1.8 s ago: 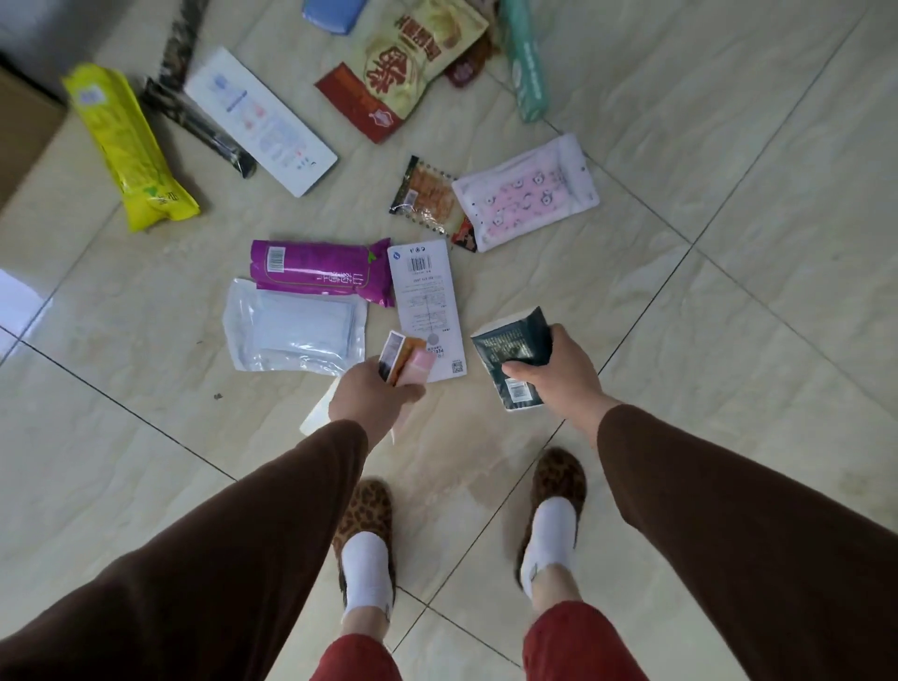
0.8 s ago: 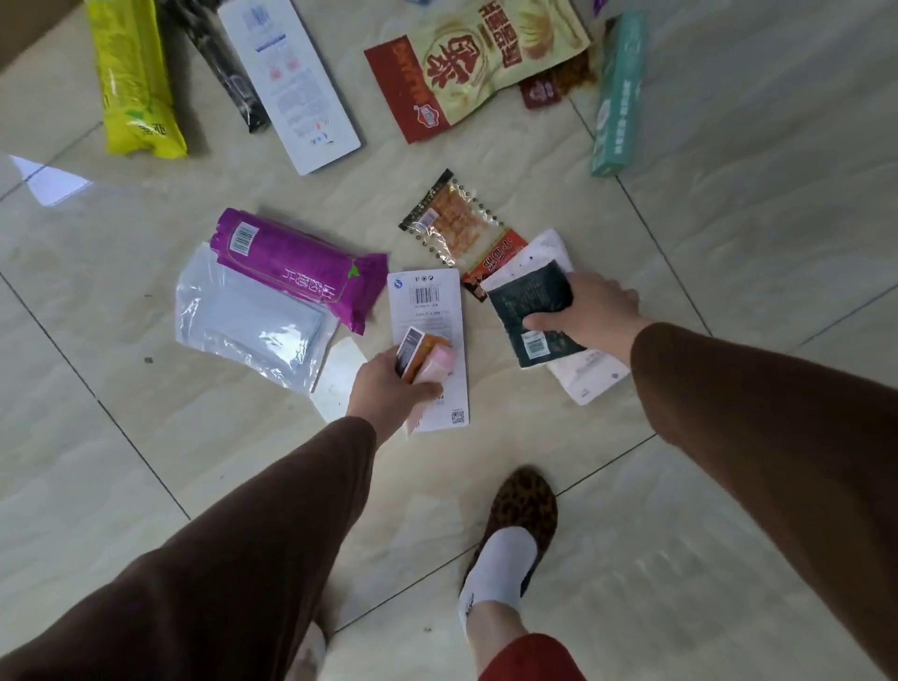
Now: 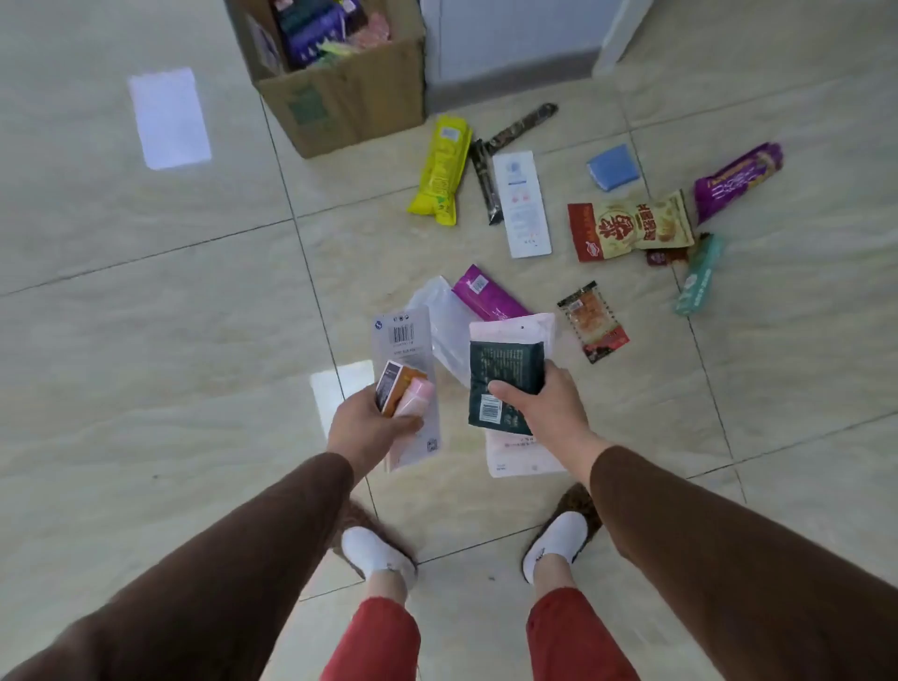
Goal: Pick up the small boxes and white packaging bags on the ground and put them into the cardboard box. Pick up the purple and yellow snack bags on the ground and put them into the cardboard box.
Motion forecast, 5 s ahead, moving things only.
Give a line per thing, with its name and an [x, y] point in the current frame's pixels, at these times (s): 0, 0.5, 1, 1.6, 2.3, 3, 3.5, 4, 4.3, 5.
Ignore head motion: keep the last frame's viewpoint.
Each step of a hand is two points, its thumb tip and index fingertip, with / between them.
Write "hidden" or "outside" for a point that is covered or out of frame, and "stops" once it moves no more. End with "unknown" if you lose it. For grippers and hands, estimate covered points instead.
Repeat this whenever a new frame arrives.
small orange box with pink tube: [404, 392] [200, 273] [169, 120] outside outside outside stops
dark green box: [505, 385] [344, 281] [269, 154] [272, 51] [335, 27] [362, 31] stops
white card package with QR code: [406, 382] [144, 249] [112, 58] outside outside outside outside outside outside hidden
pale pink printed pouch: [518, 396] [303, 267] [212, 99] outside [293, 10] [318, 52] stops
left hand: [416, 422]/[404, 408] [119, 263]/[113, 270] [27, 39]/[36, 32] outside outside outside [216, 49]/[258, 63] [342, 226]/[384, 231] [456, 272]/[493, 271] [660, 407]/[682, 387]
right hand: [488, 385]/[509, 375] [250, 250]/[306, 241] [127, 29]/[207, 62] outside outside outside [211, 141]/[257, 160] [349, 324]/[392, 341] [476, 382]/[513, 395] [730, 493]/[751, 485]

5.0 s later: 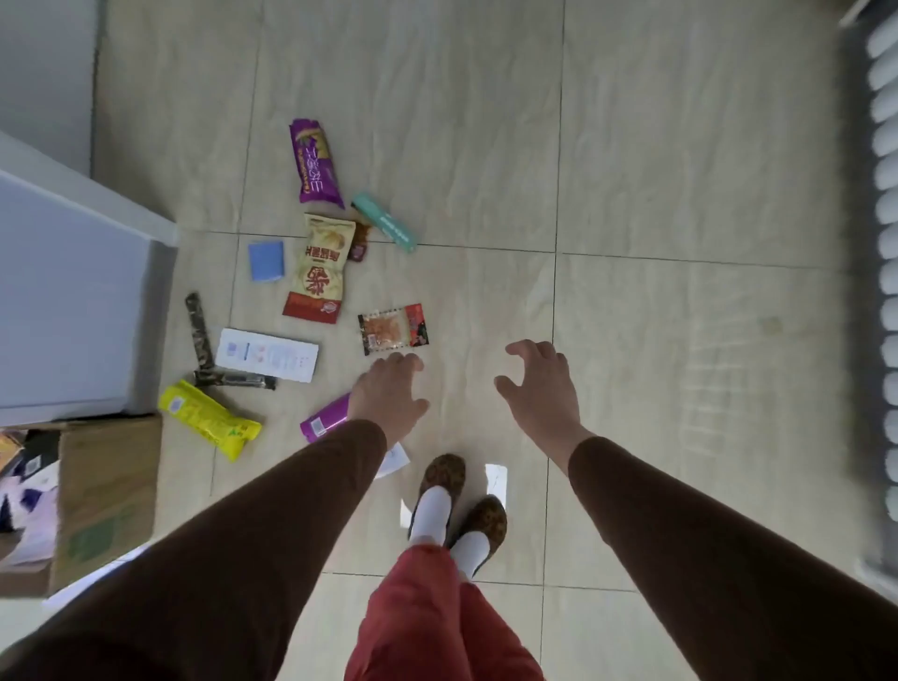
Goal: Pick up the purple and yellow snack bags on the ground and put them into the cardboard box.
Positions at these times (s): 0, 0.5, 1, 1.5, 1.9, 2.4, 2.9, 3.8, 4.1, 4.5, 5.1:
cream and red chip bag: [321, 268] [321, 268] [321, 268] [321, 268] [319, 265] [348, 229] [370, 242] [421, 209] [392, 249] [350, 296] [362, 292]
purple snack bag with yellow lettering: [316, 164] [316, 164] [316, 164] [316, 164] [317, 162] [363, 144] [383, 153] [419, 157] [360, 188] [263, 266] [306, 244]
long teal box: [383, 222] [383, 222] [383, 222] [383, 222] [383, 222] [383, 222] [383, 222] [381, 204] [344, 250] [297, 310] [310, 318]
small blue square pack: [267, 260] [267, 260] [267, 260] [267, 260] [267, 260] [267, 260] [267, 260] [267, 260] [267, 260] [253, 258] [291, 240]
left hand: [424, 396]/[420, 364] [368, 285]/[358, 264] [336, 228]/[317, 218] [316, 236]/[297, 233] [334, 256]/[298, 251] [348, 214]/[335, 225] [366, 234]/[357, 244] [410, 206]/[402, 219] [373, 242]/[369, 255] [329, 294]/[327, 304] [341, 297]/[338, 308]
right hand: [503, 376]/[509, 348] [424, 246]/[426, 224] [369, 162]/[365, 149] [321, 142]/[298, 139] [325, 169]/[294, 174] [366, 155]/[360, 132] [386, 168]/[377, 144] [419, 174]/[410, 149] [360, 203]/[349, 182] [282, 267]/[260, 255] [316, 257]/[307, 249]

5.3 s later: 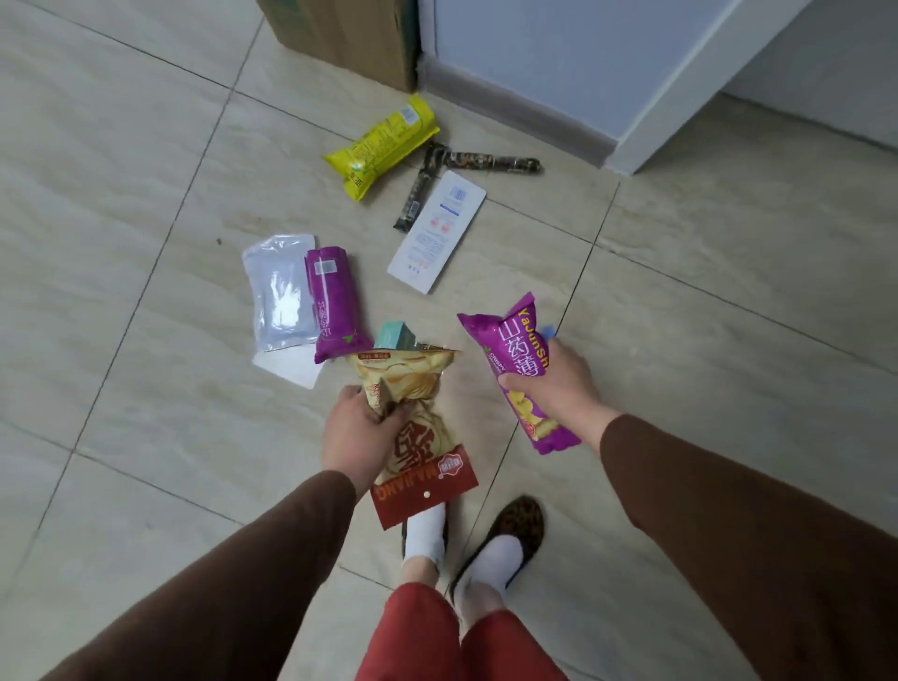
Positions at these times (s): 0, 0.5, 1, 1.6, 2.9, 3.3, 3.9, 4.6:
cream and red chip bag: [414, 433] [179, 491] outside outside outside outside outside outside
purple snack bag with yellow lettering: [521, 372] [320, 410] [130, 322] [42, 56] outside outside outside outside
long teal box: [394, 338] [53, 398] outside outside outside hidden hidden hidden
small blue square pack: [546, 334] [352, 359] [167, 275] [82, 9] outside outside outside outside
left hand: [408, 401]/[400, 387] [108, 472]/[113, 458] outside outside outside outside outside outside
right hand: [494, 379]/[522, 359] [226, 437]/[292, 389] outside/[56, 279] outside outside outside outside outside

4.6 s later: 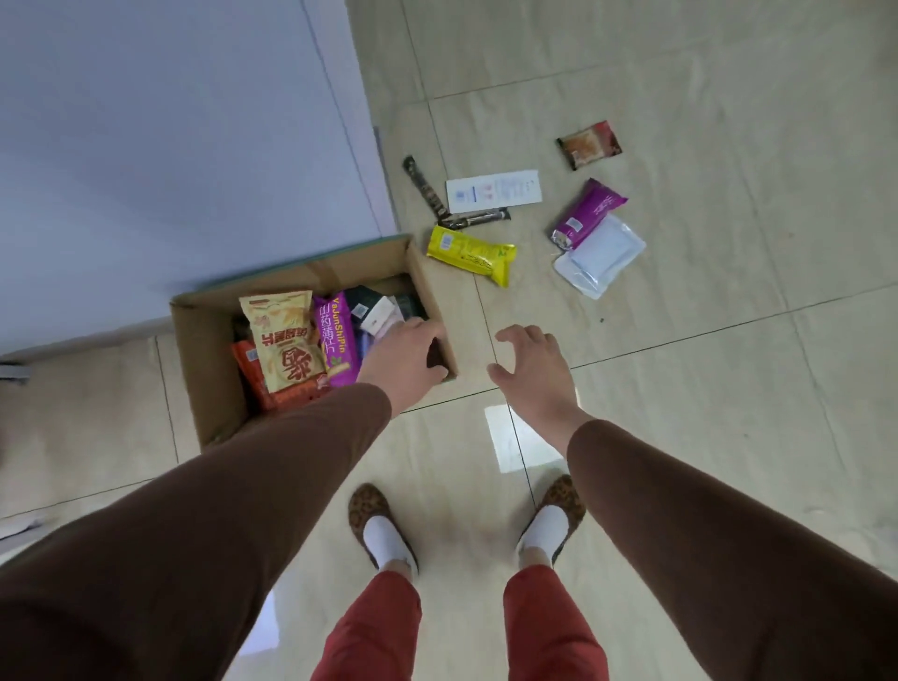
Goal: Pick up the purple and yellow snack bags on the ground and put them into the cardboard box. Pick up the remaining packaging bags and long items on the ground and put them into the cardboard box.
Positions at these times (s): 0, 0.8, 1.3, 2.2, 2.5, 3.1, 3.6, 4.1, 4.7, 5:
purple snack bag with barcode: [588, 213] [588, 213] [588, 213] [597, 198] [589, 210] [570, 194] [508, 235] [498, 236] [516, 254] [559, 272]
clear orange snack packet: [589, 145] [589, 145] [589, 145] [589, 142] [585, 147] [606, 178] [593, 248] [601, 259] [606, 253] [613, 242]
yellow snack bag: [471, 254] [471, 254] [471, 254] [471, 254] [471, 254] [471, 254] [471, 254] [458, 243] [474, 251] [516, 269]
left hand: [442, 370]/[440, 338] [656, 306]/[644, 280] [638, 240]/[624, 222] [610, 215]/[581, 197] [595, 224]/[568, 212] [588, 207]/[559, 213] [524, 227]/[498, 250] [512, 228]/[473, 243] [523, 248]/[497, 261] [565, 270]/[539, 281]
right hand: [495, 365]/[500, 337] [707, 300]/[705, 278] [692, 223]/[685, 207] [596, 147]/[589, 130] [588, 157]/[586, 131] [603, 179]/[601, 168] [592, 252]/[586, 244] [591, 258]/[583, 246] [596, 251]/[590, 244] [601, 242]/[598, 236]

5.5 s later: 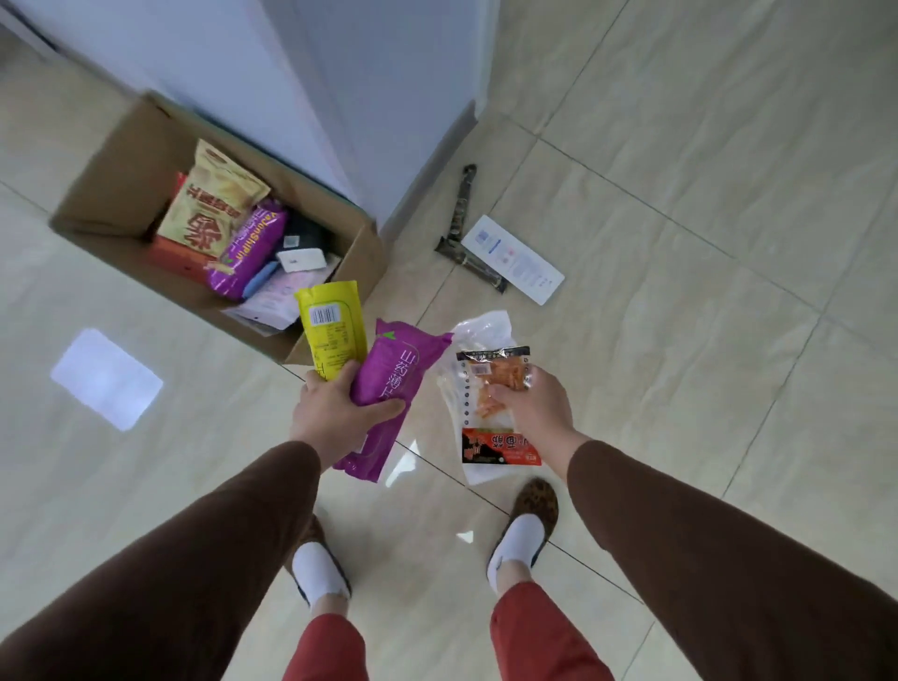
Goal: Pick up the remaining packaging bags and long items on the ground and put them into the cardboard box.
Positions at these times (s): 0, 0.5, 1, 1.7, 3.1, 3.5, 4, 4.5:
purple snack bag with barcode: [390, 397] [228, 363] [189, 283] [233, 250] stops
clear orange snack packet: [498, 406] [357, 387] [305, 331] [293, 300] [285, 286] stops
yellow snack bag: [333, 330] [114, 278] [108, 189] [166, 174] [184, 186] stops
glossy white plastic pouch: [485, 393] [316, 370] [276, 299] [281, 274] [297, 258] stops
left hand: [404, 401]/[367, 373] [139, 370]/[128, 325] [119, 265]/[108, 223] [139, 209]/[158, 155] [388, 420]/[412, 391] [446, 320]/[460, 298] [464, 263]/[470, 227] [464, 271]/[472, 230]
right hand: [488, 385]/[499, 380] [257, 358]/[268, 359] [205, 273]/[222, 270] [216, 254]/[269, 262] [463, 473]/[489, 452] [525, 352]/[546, 333] [531, 269]/[551, 251] [505, 268]/[528, 249]

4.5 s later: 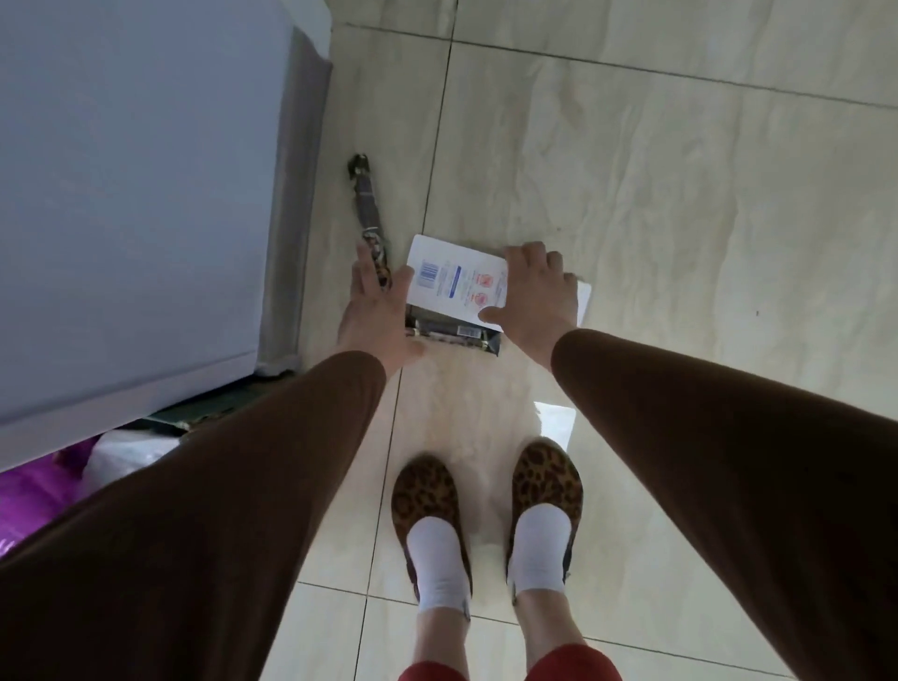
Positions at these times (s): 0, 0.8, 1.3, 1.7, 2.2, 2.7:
pair of long dark stick packets: [397, 292] [444, 273] [418, 384] outside outside outside
long white card package with blue print: [494, 286] [535, 299] [581, 479] outside outside outside
left hand: [422, 347]/[406, 271] [425, 320]/[413, 306] [402, 461]/[363, 432] outside outside outside
right hand: [485, 314]/[511, 262] [539, 309]/[550, 299] [592, 490]/[606, 480] outside outside outside

